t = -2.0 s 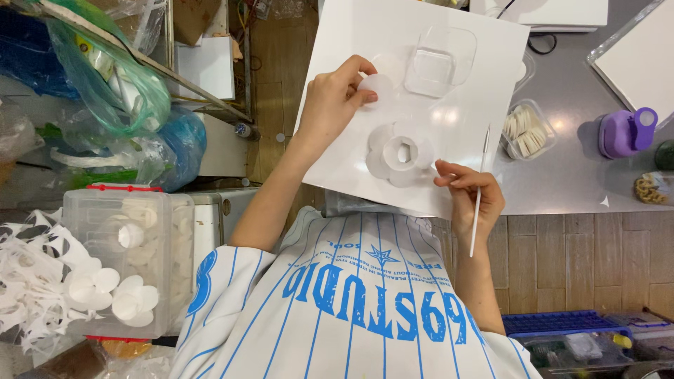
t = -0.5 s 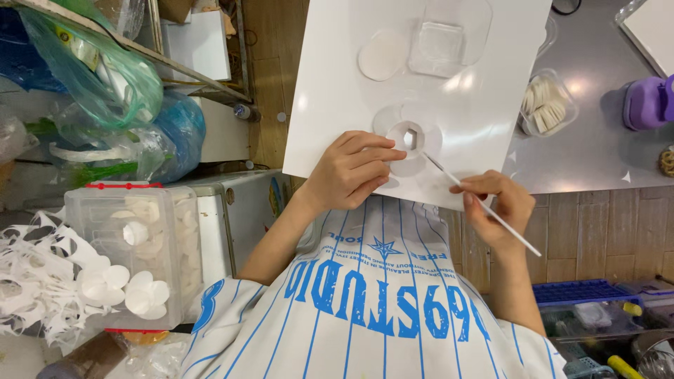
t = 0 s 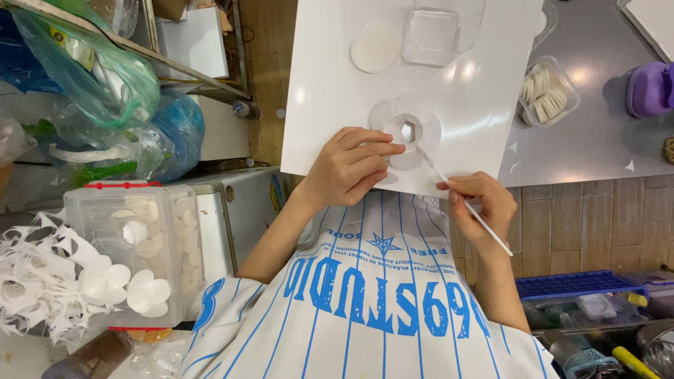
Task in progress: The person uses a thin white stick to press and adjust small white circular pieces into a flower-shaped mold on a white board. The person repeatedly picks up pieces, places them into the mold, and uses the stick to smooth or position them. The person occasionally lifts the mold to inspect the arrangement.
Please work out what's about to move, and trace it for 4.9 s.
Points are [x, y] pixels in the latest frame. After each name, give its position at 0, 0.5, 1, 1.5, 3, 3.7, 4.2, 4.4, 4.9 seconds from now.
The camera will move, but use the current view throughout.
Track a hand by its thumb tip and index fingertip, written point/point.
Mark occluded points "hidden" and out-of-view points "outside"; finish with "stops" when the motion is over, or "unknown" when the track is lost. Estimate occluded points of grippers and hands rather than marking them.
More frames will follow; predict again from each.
thin white brush: [463, 200] [498, 175] [452, 107] [439, 105] [433, 118] [437, 120] [513, 29] [511, 22] [466, 174]
white paper flower: [405, 130] [405, 127] [393, 131] [388, 130] [391, 130] [390, 129] [390, 128] [396, 126] [391, 121]
white paper circle: hidden hidden [402, 126] [393, 127] [397, 139] [396, 139] hidden hidden hidden
left hand: [385, 171]/[387, 168] [391, 155]/[380, 158] [389, 124]/[385, 116] [397, 137]/[380, 105] [396, 149]/[386, 141] [388, 147]/[377, 134] [403, 151]/[384, 142] [395, 146]/[384, 142] [394, 150]/[381, 140]
right hand: [450, 188]/[451, 185] [474, 172]/[468, 164] [411, 124]/[419, 108] [403, 123]/[405, 107] [408, 145]/[410, 144] [413, 141]/[417, 145] outside/[491, 35] outside/[475, 36] [445, 161]/[447, 155]

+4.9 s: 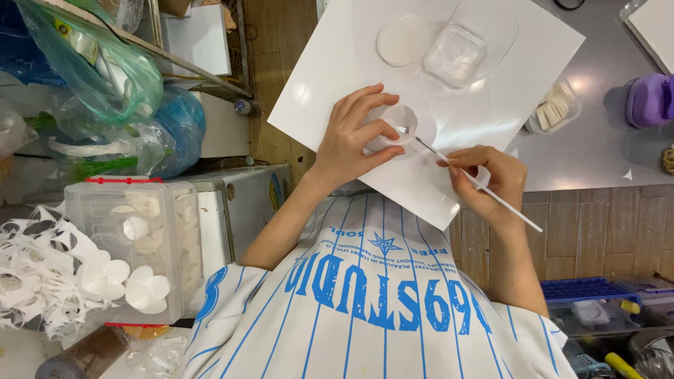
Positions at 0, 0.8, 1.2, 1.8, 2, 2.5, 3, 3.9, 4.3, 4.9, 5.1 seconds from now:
thin white brush: [472, 180] [501, 178] outside [479, 235] [493, 191] [460, 121] [445, 112] [444, 122] [434, 126] [439, 124] [442, 124]
white paper circle: hidden hidden hidden [407, 44] [401, 49] [407, 125] [399, 127] [392, 124] [396, 125] stops
left hand: [401, 153]/[389, 143] [392, 145]/[398, 141] [410, 57]/[394, 17] [403, 46]/[400, 22] [399, 54]/[394, 33] [399, 129]/[408, 101] [399, 137]/[399, 96] [401, 139]/[391, 114] [397, 141]/[386, 134] [395, 144]/[391, 128] [393, 148]/[386, 139]
right hand: [451, 166]/[454, 160] [477, 161]/[480, 156] [447, 376]/[442, 349] [455, 377]/[481, 368] [486, 192]/[434, 181] [415, 130]/[438, 126] [407, 121]/[432, 126] [407, 135]/[427, 141] [412, 142]/[426, 148] [411, 140]/[427, 144] [409, 140]/[430, 143]

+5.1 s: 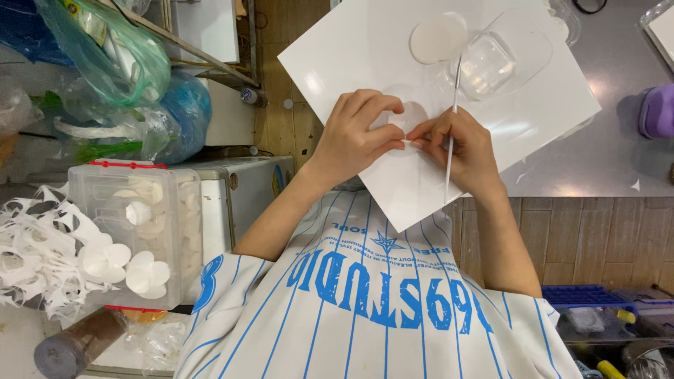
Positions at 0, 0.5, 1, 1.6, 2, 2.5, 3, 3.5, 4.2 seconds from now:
thin white brush: [453, 126] [444, 139] [454, 130] [583, 85] [544, 63] [470, 189] [469, 186] [486, 176] [492, 172]
left hand: [401, 148]/[395, 139] [401, 147]/[391, 140] [409, 142]/[398, 134] [414, 140]/[402, 140] [411, 144]/[394, 137] [414, 141]/[399, 121] [415, 141]/[402, 123] [431, 62]/[429, 13] [427, 47]/[442, 22]
right hand: [418, 141]/[439, 145] [417, 150]/[433, 160] [423, 140]/[430, 137] [580, 46]/[559, 68] [526, 47]/[525, 66] [452, 169]/[456, 171] [451, 162]/[455, 164] [477, 162]/[472, 148] [489, 162]/[474, 146]

